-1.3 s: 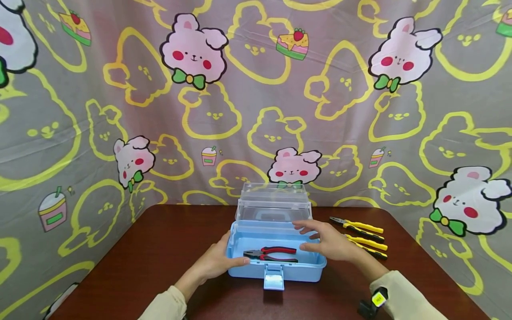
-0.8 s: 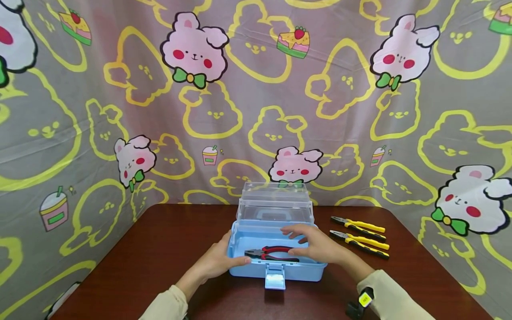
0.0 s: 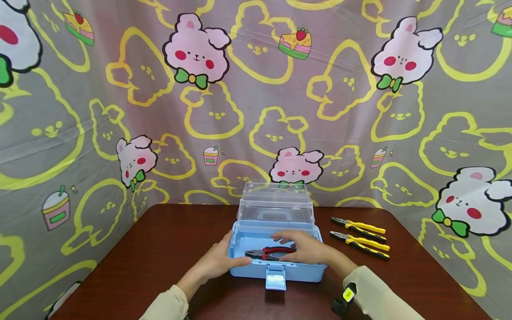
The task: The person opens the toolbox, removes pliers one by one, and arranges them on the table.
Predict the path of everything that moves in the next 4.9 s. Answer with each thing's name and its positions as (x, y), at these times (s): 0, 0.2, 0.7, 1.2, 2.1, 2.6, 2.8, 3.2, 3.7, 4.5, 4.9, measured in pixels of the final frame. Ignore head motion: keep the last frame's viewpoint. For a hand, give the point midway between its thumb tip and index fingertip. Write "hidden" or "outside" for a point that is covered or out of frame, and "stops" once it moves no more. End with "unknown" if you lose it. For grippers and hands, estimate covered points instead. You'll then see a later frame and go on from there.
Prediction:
red and black pliers: (271, 254) (271, 254) (271, 254) (271, 254) (270, 251) (273, 248) (274, 246) (280, 244) (295, 241) (324, 238) (338, 239)
right hand: (274, 248) (272, 250) (275, 252) (274, 253) (274, 249) (277, 246) (278, 243) (286, 241) (301, 238) (330, 237) (344, 239)

